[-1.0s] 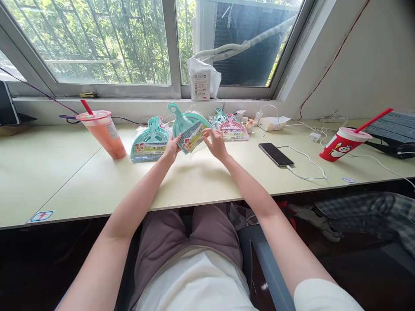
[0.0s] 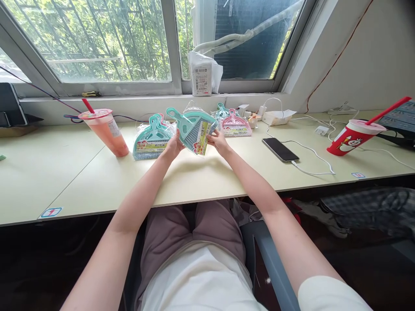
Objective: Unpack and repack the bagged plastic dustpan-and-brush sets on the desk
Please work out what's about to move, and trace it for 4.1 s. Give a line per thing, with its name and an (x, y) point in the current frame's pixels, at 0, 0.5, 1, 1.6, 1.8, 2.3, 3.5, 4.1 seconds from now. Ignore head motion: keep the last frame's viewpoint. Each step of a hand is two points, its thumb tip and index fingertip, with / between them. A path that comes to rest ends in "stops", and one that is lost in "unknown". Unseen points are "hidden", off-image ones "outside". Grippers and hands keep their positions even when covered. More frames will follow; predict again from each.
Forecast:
teal plastic dustpan: (195, 130) (205, 124) (206, 124) (205, 125) (202, 126) (191, 128) (192, 133) (202, 156)
small teal hand brush: (193, 129) (205, 123) (206, 123) (205, 125) (201, 125) (191, 127) (211, 131) (231, 150)
colorful paper label card: (202, 137) (211, 132) (212, 132) (211, 133) (209, 133) (217, 142) (233, 155) (233, 155)
clear plastic bag: (189, 124) (158, 119) (166, 123) (137, 129) stops
left hand: (180, 126)/(187, 128) (153, 120)/(159, 121) (149, 118)/(161, 123) (164, 122)/(175, 128) (186, 129)/(189, 134) (185, 130)/(184, 127) (179, 129)/(183, 134) (188, 149)/(190, 149)
right hand: (202, 134)/(207, 130) (213, 129)/(217, 127) (215, 130)/(218, 128) (213, 130)/(217, 128) (211, 131)/(214, 128) (220, 138)/(216, 136) (211, 119)/(206, 128) (227, 142)/(234, 140)

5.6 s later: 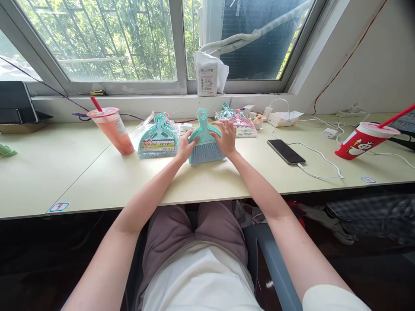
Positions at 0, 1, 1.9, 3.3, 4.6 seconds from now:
teal plastic dustpan: (206, 144) (207, 146) (194, 133) stops
small teal hand brush: (205, 140) (206, 142) (193, 131) stops
colorful paper label card: (238, 156) (238, 156) (238, 156) hidden (202, 139)
left hand: (200, 136)/(199, 132) (205, 143)/(203, 143) (185, 129)/(184, 130) (188, 132)/(186, 130) (196, 137)/(188, 127)
right hand: (210, 130)/(212, 123) (219, 124)/(212, 129) (209, 147)/(209, 142) unknown

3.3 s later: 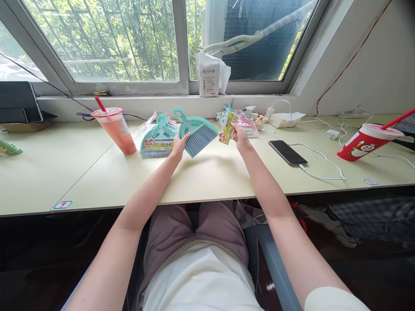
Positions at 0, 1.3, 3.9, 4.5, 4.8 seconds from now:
teal plastic dustpan: (196, 134) (197, 133) (218, 130) stops
small teal hand brush: (195, 132) (196, 132) (217, 128) stops
colorful paper label card: hidden (203, 139) (221, 134) stops
left hand: (190, 132)/(188, 130) (198, 137)/(190, 127) unknown

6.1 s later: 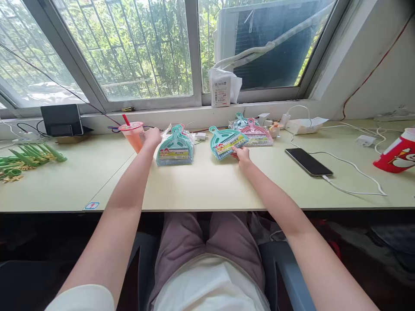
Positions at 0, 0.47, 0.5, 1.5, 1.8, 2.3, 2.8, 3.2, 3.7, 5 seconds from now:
teal plastic dustpan: (227, 142) (227, 143) (227, 143) (225, 143) (225, 143) (220, 144) (216, 138) (222, 132) (218, 134) (222, 132)
small teal hand brush: (226, 140) (226, 141) (226, 141) (223, 141) (224, 141) (219, 142) (214, 137) (221, 130) (217, 132) (220, 130)
colorful paper label card: (230, 145) (230, 147) (230, 147) (228, 146) (228, 145) (224, 147) (221, 142) (227, 138) (224, 140) (227, 137)
clear plastic bag: (164, 134) (165, 122) (166, 119) (191, 129) (190, 130) (189, 128) (199, 118) (201, 115) (206, 122) (212, 123)
left hand: (163, 137)/(158, 134) (162, 123)/(162, 126) (162, 121)/(164, 123) (205, 139)/(204, 135) (200, 145)/(198, 139) (198, 135)/(201, 134) (196, 135)/(199, 135) (198, 129)/(186, 124) (212, 140)/(213, 139) (210, 134)/(210, 132)
right hand: (232, 147)/(234, 147) (231, 147)/(233, 147) (231, 147)/(233, 147) (230, 148)/(233, 146) (230, 148)/(232, 147) (226, 148)/(229, 146) (222, 144)/(225, 142) (227, 141)/(231, 141) (223, 142)/(227, 142) (226, 140)/(230, 141)

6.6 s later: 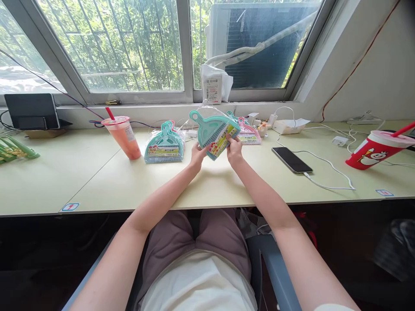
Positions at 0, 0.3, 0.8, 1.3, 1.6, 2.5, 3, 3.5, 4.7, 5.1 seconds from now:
teal plastic dustpan: (217, 134) (217, 134) (207, 141) (206, 142) (207, 142) (212, 137) (209, 140) (213, 139) (216, 132) (221, 130)
small teal hand brush: (215, 132) (215, 133) (203, 137) (203, 140) (204, 139) (210, 136) (207, 138) (211, 136) (215, 130) (219, 129)
colorful paper label card: (222, 140) (223, 140) (215, 146) (215, 147) (218, 143) (219, 143) (216, 145) (218, 144) (221, 139) (225, 138)
clear plastic bag: (211, 125) (211, 126) (200, 132) (200, 134) (201, 133) (207, 130) (203, 133) (208, 131) (214, 126) (220, 127)
left hand: (213, 143)/(208, 140) (212, 143)/(196, 134) (207, 147)/(215, 137) (207, 149)/(215, 138) (210, 152)/(219, 141) (208, 144)/(206, 145) (205, 144)/(204, 146) (205, 145)/(209, 143) (205, 131)/(192, 123) (223, 149)/(222, 146)
right hand: (225, 132)/(227, 131) (226, 133)/(228, 132) (215, 138)/(217, 137) (213, 139)/(214, 139) (216, 140)/(218, 138) (221, 136)/(222, 135) (216, 138)/(217, 136) (220, 136)/(221, 137) (226, 133)/(227, 133) (230, 134)/(230, 132)

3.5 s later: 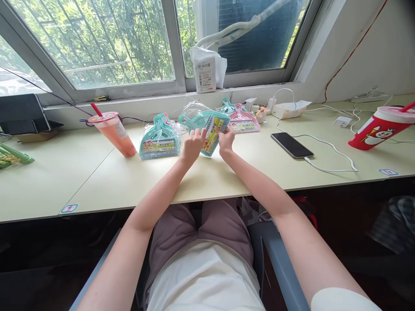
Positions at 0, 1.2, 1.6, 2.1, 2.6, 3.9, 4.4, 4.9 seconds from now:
teal plastic dustpan: (208, 130) (210, 122) (215, 120) (214, 123) (210, 125) (195, 125) (203, 131) (203, 133)
small teal hand brush: (206, 127) (209, 120) (214, 118) (213, 122) (209, 123) (194, 124) (202, 129) (202, 131)
colorful paper label card: (213, 135) (216, 129) (221, 128) (219, 131) (215, 131) (199, 128) (207, 134) (207, 136)
clear plastic bag: (202, 122) (207, 115) (214, 116) (214, 120) (211, 122) (197, 123) (204, 129) (204, 131)
left hand: (200, 136)/(204, 134) (198, 122)/(184, 115) (218, 139)/(218, 136) (211, 134)/(205, 133) (209, 136)/(204, 133) (186, 133)/(187, 130) unknown
right hand: (215, 126)/(217, 127) (222, 123)/(222, 122) (225, 123)/(226, 121) (224, 125)/(225, 122) (220, 125)/(222, 125) (217, 125)/(219, 118) (217, 124)/(225, 124) (217, 129)/(219, 131)

